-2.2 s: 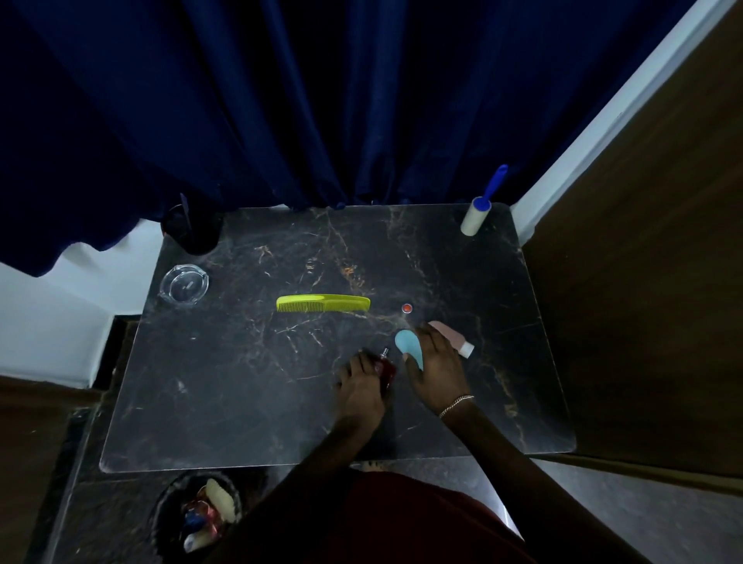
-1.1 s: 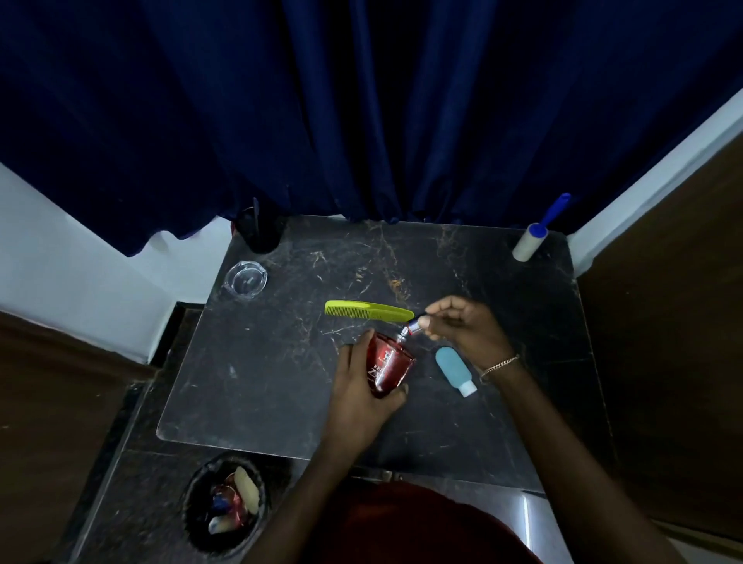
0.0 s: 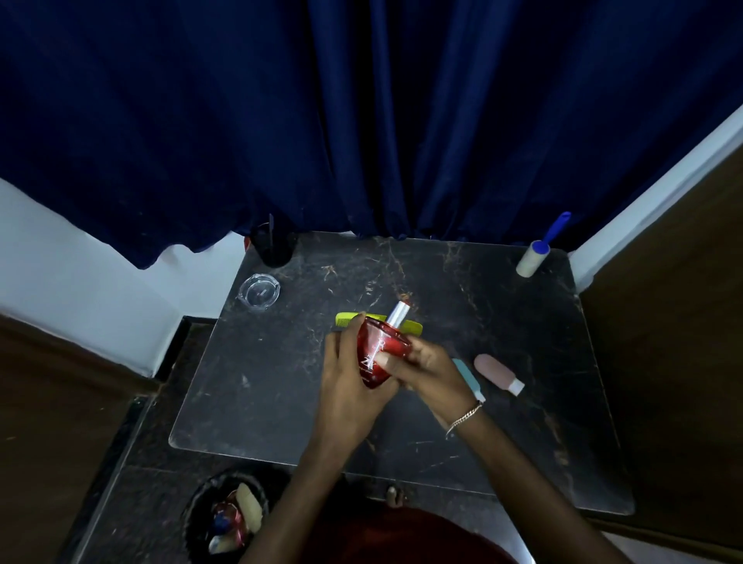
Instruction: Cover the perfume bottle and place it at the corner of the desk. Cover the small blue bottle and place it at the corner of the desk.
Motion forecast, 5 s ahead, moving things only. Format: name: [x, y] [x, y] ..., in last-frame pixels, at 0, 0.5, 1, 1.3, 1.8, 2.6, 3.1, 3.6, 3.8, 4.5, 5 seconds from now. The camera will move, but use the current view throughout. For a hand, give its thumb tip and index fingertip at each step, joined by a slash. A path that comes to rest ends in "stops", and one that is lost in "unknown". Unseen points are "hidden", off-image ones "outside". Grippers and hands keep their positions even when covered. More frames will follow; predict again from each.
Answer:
red perfume bottle: [381, 350] [345, 326] [322, 264] [319, 251] stops
silver perfume cap with red top: [399, 312] [357, 289] [323, 245] [316, 236] [314, 233] stops
small blue bottle: [468, 379] [468, 379] [468, 379] [468, 379] [468, 379] [468, 379] [468, 379] [468, 379] [463, 379] [450, 369] [380, 345]
left hand: [403, 377]/[366, 314] [351, 351]/[337, 310] [309, 291]/[312, 277] [317, 275]/[311, 250] [313, 273]/[308, 246] [316, 281]/[308, 260] [361, 342]/[355, 307] [449, 380]/[438, 348] [459, 385]/[449, 381] [451, 381]/[451, 385] [378, 359]/[377, 355]
right hand: [379, 356]/[378, 338] [345, 332]/[346, 314] [319, 274]/[323, 260] [315, 260]/[319, 249] [313, 254]/[316, 242] [330, 278]/[343, 255] [377, 338]/[392, 304] [470, 382]/[482, 363] [479, 389]/[486, 379] [462, 396]/[467, 383] [386, 363]/[393, 349]

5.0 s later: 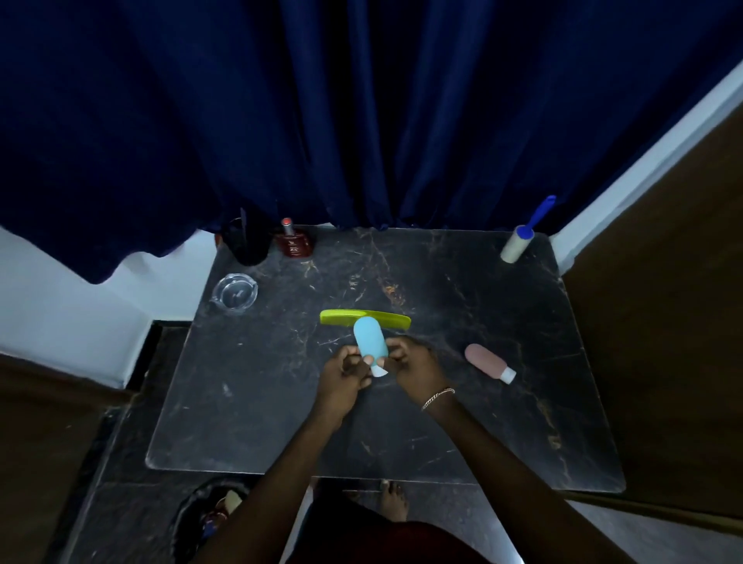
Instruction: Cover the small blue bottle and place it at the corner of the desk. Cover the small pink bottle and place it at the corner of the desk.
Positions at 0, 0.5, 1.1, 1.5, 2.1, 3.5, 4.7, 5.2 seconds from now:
small blue bottle: [370, 343] [308, 305] [295, 280] stops
small pink bottle: [489, 363] [489, 363] [489, 363] [489, 363] [489, 363] [482, 358] [384, 341] [292, 323]
left hand: [370, 359]/[368, 355] [303, 318]/[300, 308] [287, 297]/[287, 277] [291, 298]/[288, 278] [275, 299]/[266, 275] [467, 362]/[444, 336] [382, 352]/[381, 352] [283, 333]/[283, 327]
right hand: [378, 363]/[384, 347] [309, 321]/[315, 309] [297, 288]/[304, 267] [298, 288]/[303, 269] [301, 294]/[307, 268] [491, 355]/[496, 338] [390, 346]/[392, 340] [294, 335]/[300, 327]

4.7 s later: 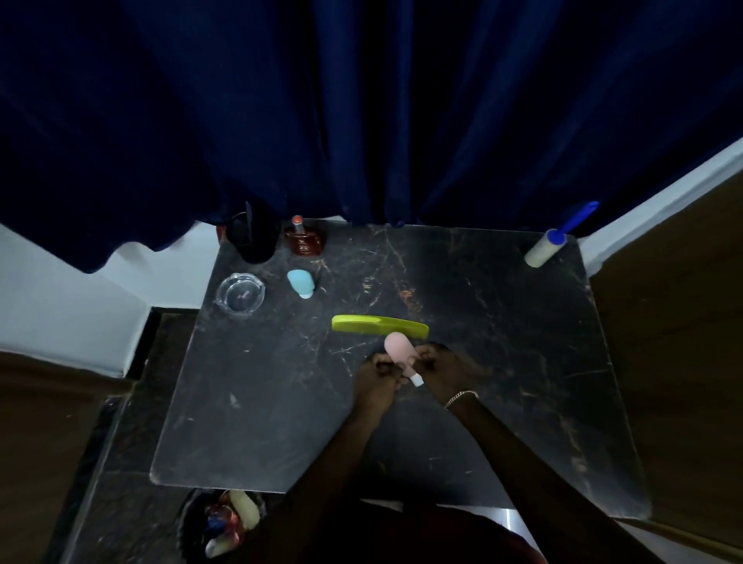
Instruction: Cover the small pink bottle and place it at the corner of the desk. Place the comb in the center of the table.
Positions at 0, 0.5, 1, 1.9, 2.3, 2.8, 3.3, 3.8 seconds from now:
small pink bottle: [403, 355] [303, 331] [290, 322] stops
yellow-green comb: [380, 326] [380, 326] [380, 326] [379, 325] [383, 330] [362, 323] [360, 306] [352, 294]
left hand: [402, 367]/[399, 365] [295, 344]/[294, 336] [278, 347]/[284, 320] [323, 365]/[320, 353] [361, 355]/[358, 345] [358, 332]/[364, 334] [353, 306]/[356, 302] [348, 302]/[349, 297]
right hand: [411, 362]/[412, 354] [306, 347]/[313, 337] [299, 329]/[299, 319] [357, 331]/[360, 313] [384, 339]/[390, 316] [362, 347]/[362, 332] [367, 311]/[367, 303] [358, 296]/[355, 295]

